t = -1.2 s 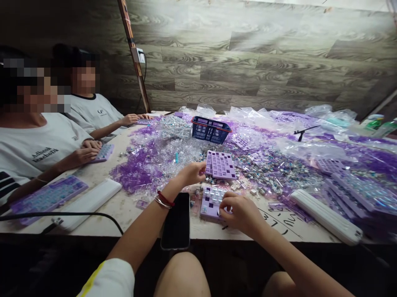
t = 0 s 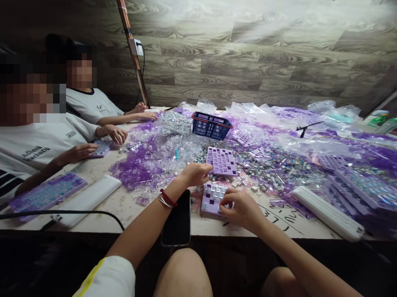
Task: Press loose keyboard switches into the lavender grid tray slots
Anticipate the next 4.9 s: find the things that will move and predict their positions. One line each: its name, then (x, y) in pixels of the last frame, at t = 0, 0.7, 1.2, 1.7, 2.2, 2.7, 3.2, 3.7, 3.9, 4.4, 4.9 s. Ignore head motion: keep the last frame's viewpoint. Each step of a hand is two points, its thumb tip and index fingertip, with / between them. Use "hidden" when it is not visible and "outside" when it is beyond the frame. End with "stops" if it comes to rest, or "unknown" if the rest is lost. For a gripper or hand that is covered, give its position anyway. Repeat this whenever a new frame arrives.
lavender grid tray partly filled with switches: (221, 202) (223, 202) (227, 196) (228, 197) (228, 198) (228, 197) stops
left hand: (205, 175)/(207, 175) (205, 175)/(207, 177) (218, 188)/(225, 185) (222, 198)/(227, 195) (220, 203)/(221, 200) (221, 204)/(220, 202) (223, 206)/(218, 202) stops
right hand: (224, 205)/(221, 212) (235, 218)/(226, 185) (239, 208)/(231, 182) (234, 198)/(230, 194) (237, 203)/(233, 200) (232, 201)/(229, 204) (232, 201)/(229, 208) (233, 200)/(229, 207) (234, 201)/(230, 209) (237, 202)/(235, 211) (235, 201)/(230, 208)

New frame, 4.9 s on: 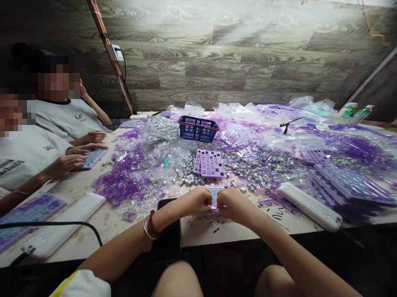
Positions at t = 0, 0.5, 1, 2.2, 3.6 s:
right hand: (224, 206)/(220, 214) (221, 207)/(219, 208) (222, 209)/(216, 209) (226, 208)/(221, 217) (235, 183)/(227, 181)

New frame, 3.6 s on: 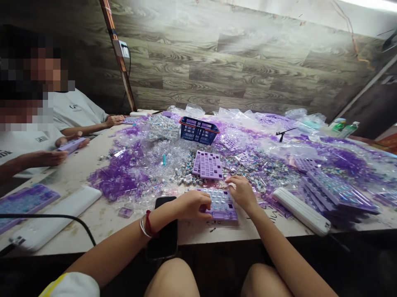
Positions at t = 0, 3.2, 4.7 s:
right hand: (232, 185)/(225, 183) (208, 183)/(202, 185) (203, 187)/(200, 188)

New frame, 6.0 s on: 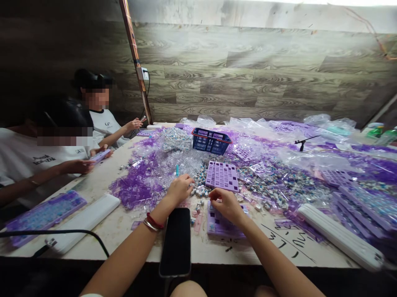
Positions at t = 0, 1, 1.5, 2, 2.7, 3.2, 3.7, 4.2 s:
left hand: (192, 186)/(193, 184) (152, 172)/(155, 172) (168, 172)/(168, 174) (168, 168)/(168, 172) (177, 172)/(176, 175) stops
right hand: (215, 201)/(209, 199) (216, 202)/(213, 202) (216, 202)/(213, 202) (236, 200)/(235, 198) (253, 219)/(252, 218) (254, 220)/(253, 221) (254, 219)/(252, 219) (254, 217)/(248, 219)

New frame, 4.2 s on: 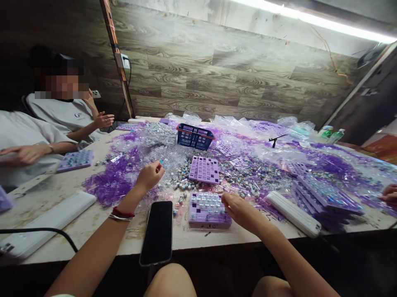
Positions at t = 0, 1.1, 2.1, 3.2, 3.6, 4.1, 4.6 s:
left hand: (162, 168)/(161, 171) (235, 198)/(232, 203) (223, 218)/(224, 191) (224, 219)/(227, 198) (223, 219)/(228, 197) (223, 218)/(229, 201) (224, 218)/(228, 203)
right hand: (231, 206)/(225, 208) (232, 206)/(225, 196) (228, 211)/(226, 202) (228, 210)/(226, 204) (228, 210)/(225, 204) (226, 212)/(227, 206) (229, 210)/(228, 213)

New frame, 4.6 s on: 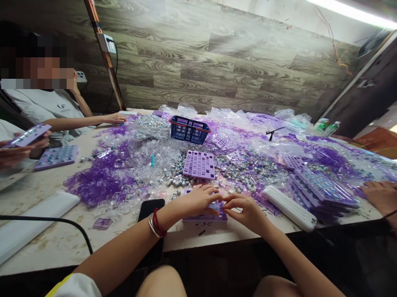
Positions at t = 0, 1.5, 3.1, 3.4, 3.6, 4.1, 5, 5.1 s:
right hand: (224, 208)/(223, 211) (227, 212)/(223, 219) (216, 206)/(226, 211) unknown

